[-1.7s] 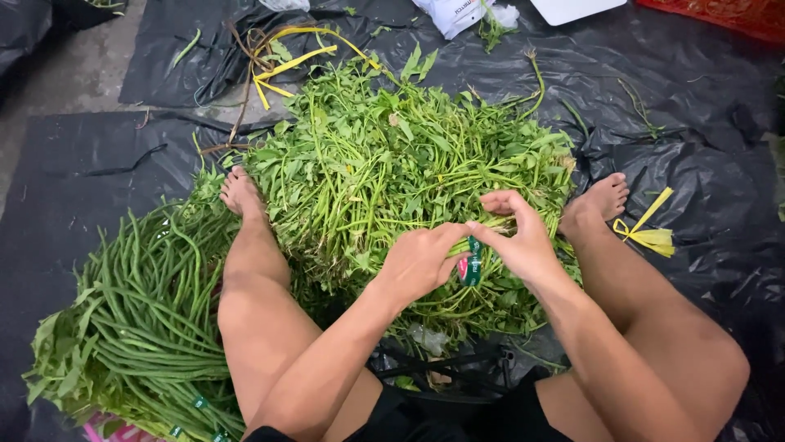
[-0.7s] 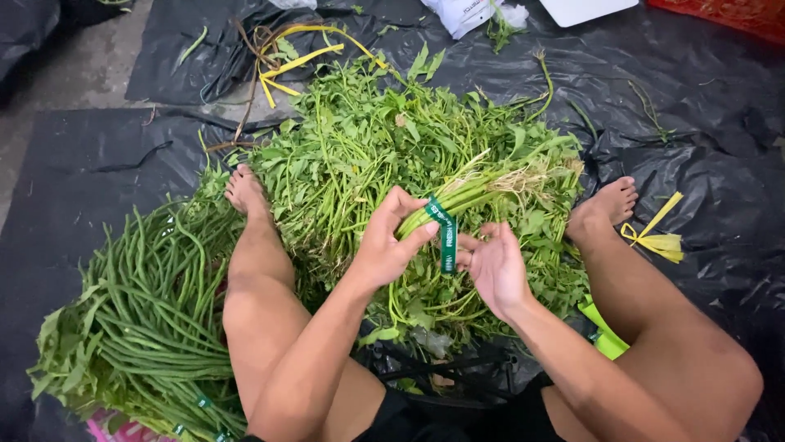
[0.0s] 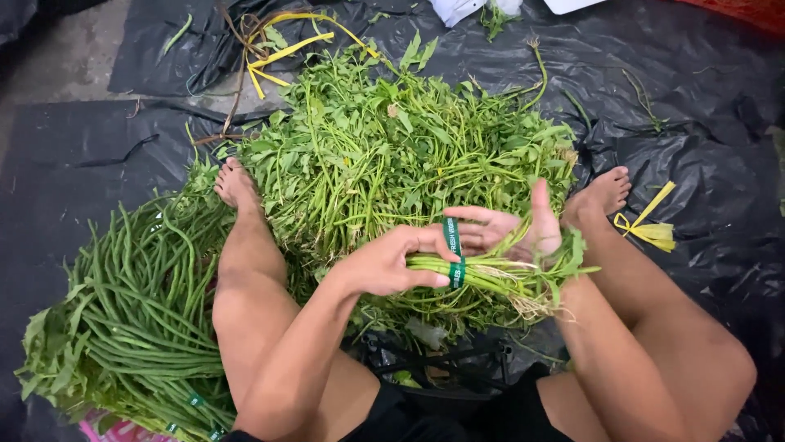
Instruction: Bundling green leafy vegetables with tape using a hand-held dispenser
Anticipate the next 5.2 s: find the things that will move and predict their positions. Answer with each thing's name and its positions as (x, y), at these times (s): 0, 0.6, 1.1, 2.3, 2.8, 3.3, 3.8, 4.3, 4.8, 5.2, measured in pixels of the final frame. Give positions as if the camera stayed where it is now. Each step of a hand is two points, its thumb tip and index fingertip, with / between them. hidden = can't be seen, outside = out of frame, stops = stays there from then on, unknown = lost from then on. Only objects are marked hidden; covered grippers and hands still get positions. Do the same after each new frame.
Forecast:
green printed tape roll: (451, 238) (466, 223) (464, 204) (451, 196) (438, 198) (415, 181) (413, 183) stops
bunch of leafy greens with tape band: (481, 273) (489, 272) (467, 248) (401, 184) (394, 180) (385, 172) stops
red utility knife: hidden hidden hidden hidden hidden hidden hidden (470, 193) (480, 218) (517, 189)
left hand: (445, 278)/(453, 266) (453, 281)/(459, 272) (436, 257)/(439, 244) (402, 186)/(405, 186) (392, 181)/(395, 180) (390, 183)/(378, 170) (388, 187)/(377, 174) (383, 188)/(371, 174) stops
right hand: (553, 181)/(437, 216) (600, 160)/(458, 185) (506, 173)/(480, 185) (477, 218)/(460, 166) (458, 215)/(448, 173) (485, 187)/(512, 167) (456, 233)/(457, 214) (472, 213)/(474, 211) (466, 229)/(467, 228) (509, 202)/(521, 199)

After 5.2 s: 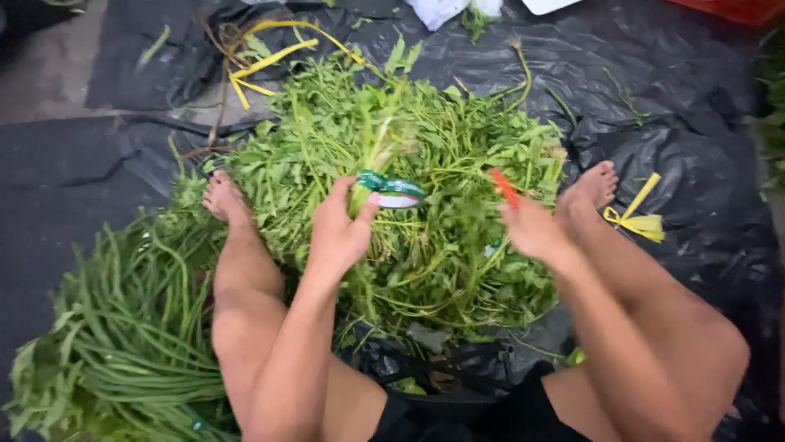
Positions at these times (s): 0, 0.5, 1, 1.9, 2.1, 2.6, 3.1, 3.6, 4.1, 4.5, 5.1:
green printed tape roll: (397, 193) (423, 198) (432, 205) (429, 209) (426, 208) (430, 212) (424, 200) (419, 197) (420, 199) (414, 191) (422, 185)
bunch of leafy greens with tape band: (368, 184) (390, 184) (404, 185) (407, 183) (404, 181) (405, 187) (406, 184) (397, 181) (397, 181) (392, 175) (400, 165)
red utility knife: (507, 190) (528, 159) (478, 197) (481, 205) (477, 205) (471, 209) (467, 199) (466, 183) (475, 182) (472, 182) (476, 202)
left hand: (372, 198)/(358, 179) (394, 192)/(388, 180) (405, 188)/(411, 185) (404, 191)/(406, 173) (403, 191)/(404, 172) (407, 196)/(405, 177) (406, 197)/(403, 174) (399, 196)/(395, 175) (399, 195)/(393, 174) (392, 188)/(390, 170) (396, 175)/(397, 161)
right hand: (499, 204)/(510, 200) (522, 195)/(526, 191) (452, 221)/(483, 229) (445, 217)/(476, 235) (444, 218)/(476, 237) (442, 219)/(469, 238) (459, 219)/(466, 220) (472, 211)/(467, 209) (485, 212)/(479, 214) (488, 209)/(481, 211) (498, 209)/(492, 199)

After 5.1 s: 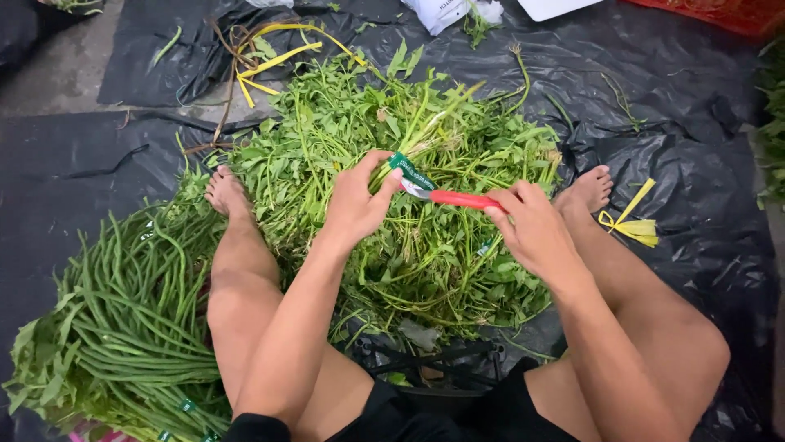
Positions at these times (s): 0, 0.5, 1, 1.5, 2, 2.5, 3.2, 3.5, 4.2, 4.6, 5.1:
green printed tape roll: (417, 182) (421, 200) (456, 200) stops
bunch of leafy greens with tape band: (396, 162) (403, 173) (385, 167) (415, 197) (434, 204) (438, 191) (438, 189) (442, 189) (468, 192) (501, 222) (475, 196)
red utility knife: (470, 200) (471, 189) (492, 184) (490, 184) (485, 180) (488, 178) (496, 173) (499, 172) (496, 207) (473, 189) (521, 180)
left hand: (392, 171)/(394, 158) (393, 181)/(398, 173) (378, 175)/(381, 165) (408, 194)/(417, 203) (429, 207)/(432, 215) (431, 195)/(434, 196) (433, 194)/(430, 193) (436, 197)/(440, 191) (458, 219)/(456, 204) (458, 234)/(461, 217) (437, 231)/(444, 210)
right hand: (490, 207)/(486, 197) (486, 202)/(489, 188) (506, 195)/(502, 203) (464, 206)/(462, 198) (456, 201)/(458, 202) (463, 200)/(462, 201) (459, 199)/(474, 201) (460, 196)/(479, 200) (464, 209)/(472, 215) (462, 201)/(454, 219) (469, 211)/(503, 218)

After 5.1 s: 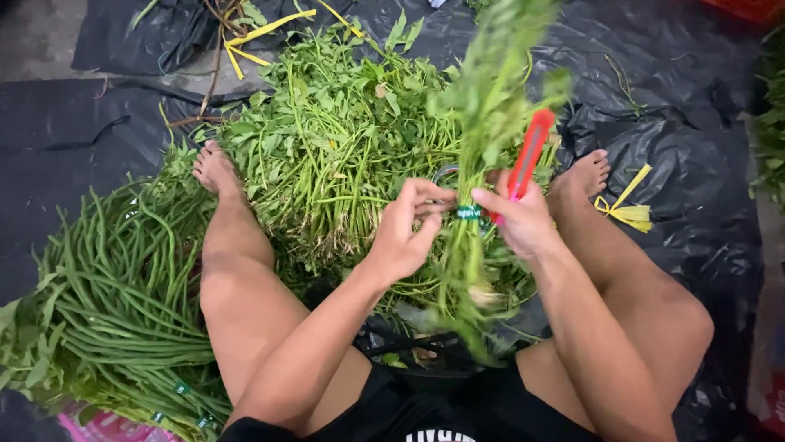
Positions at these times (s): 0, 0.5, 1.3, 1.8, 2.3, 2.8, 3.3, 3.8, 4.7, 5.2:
bunch of leafy greens with tape band: (476, 178) (475, 171) (459, 173) (449, 164) (448, 161) (450, 164) (450, 167) (438, 161) (460, 177) (438, 197)
red utility knife: (525, 162) (521, 158) (508, 164) (489, 179) (514, 167) (515, 171) (511, 177) (515, 173) (523, 183) (476, 188)
left hand: (438, 214)/(446, 192) (454, 213)/(451, 201) (457, 212)/(453, 200) (435, 193)/(446, 188) (430, 187)/(444, 177) (430, 190)/(447, 179) (427, 199)/(442, 190) (418, 195)/(433, 185) (442, 214)/(446, 199) (441, 245)/(436, 219)
right hand: (469, 194)/(504, 202) (459, 195)/(494, 202) (457, 201)/(485, 209) (455, 215)/(478, 223) (463, 201)/(490, 212) (465, 199)/(488, 213) (452, 207)/(482, 222) (462, 205)/(490, 219) (466, 199)/(489, 227) (434, 216)/(460, 230)

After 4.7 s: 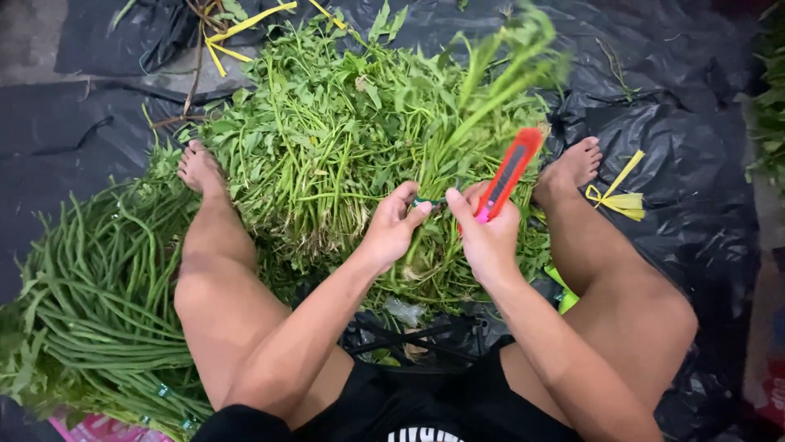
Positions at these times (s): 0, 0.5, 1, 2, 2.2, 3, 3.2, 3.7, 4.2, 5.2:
bunch of leafy greens with tape band: (446, 172) (425, 193) (118, 295) (33, 389) (33, 389) (33, 389) (33, 389) hidden hidden hidden
red utility knife: (508, 176) (463, 182) (120, 261) (382, 186) (421, 162) (412, 194) (405, 198) (414, 172) (424, 191) (410, 196)
bunch of leafy greens with bare roots: hidden hidden hidden hidden hidden (365, 196) (369, 204) (379, 190) (387, 195) (390, 195)
left hand: (430, 210)/(433, 194) (429, 241)/(424, 215) (122, 366)/(96, 339) (97, 311)/(44, 298) (267, 223)/(232, 183) (357, 196)/(325, 173) (355, 210)/(335, 191) (350, 211)/(340, 190) (298, 173)/(300, 167) (379, 183)/(389, 187)
right hand: (452, 194)/(476, 221) (423, 212)/(449, 225) (123, 309)/(144, 304) (362, 190)/(352, 199) (393, 176)/(396, 184) (395, 211)/(407, 215) (391, 213)/(402, 216) (396, 197)/(401, 198) (404, 222)/(430, 222) (391, 221)/(408, 230)

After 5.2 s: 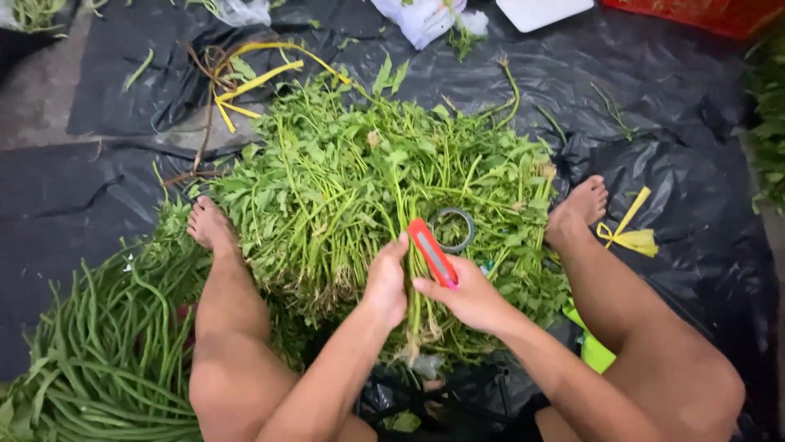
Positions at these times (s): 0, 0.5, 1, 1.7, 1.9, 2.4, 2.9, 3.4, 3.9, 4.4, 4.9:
red utility knife: (433, 254) (475, 231) (462, 274) (487, 255) (540, 223) (464, 241) (460, 245) (483, 235) (512, 233) (599, 219) (460, 255)
bunch of leafy greens with bare roots: (411, 252) (417, 227) (429, 262) (437, 278) (486, 212) (421, 237) (426, 241) (438, 246) (459, 245) (569, 214) (425, 248)
left hand: (398, 239)/(407, 240) (425, 242)/(433, 225) (434, 275)/(439, 268) (432, 252)/(463, 259) (385, 207)/(437, 216) (424, 233)/(433, 232) (428, 236)/(429, 236) (434, 243)/(440, 246) (434, 247)/(447, 247) (296, 199)/(321, 196) (420, 243)/(437, 246)
right hand: (415, 281)/(433, 289) (452, 251)/(463, 271) (441, 285)/(449, 284) (463, 270)/(482, 282) (490, 225)/(504, 244) (434, 253)/(453, 280) (441, 252)/(441, 261) (463, 239)/(463, 254) (489, 234)/(467, 236) (566, 206)/(552, 208) (436, 263)/(434, 281)

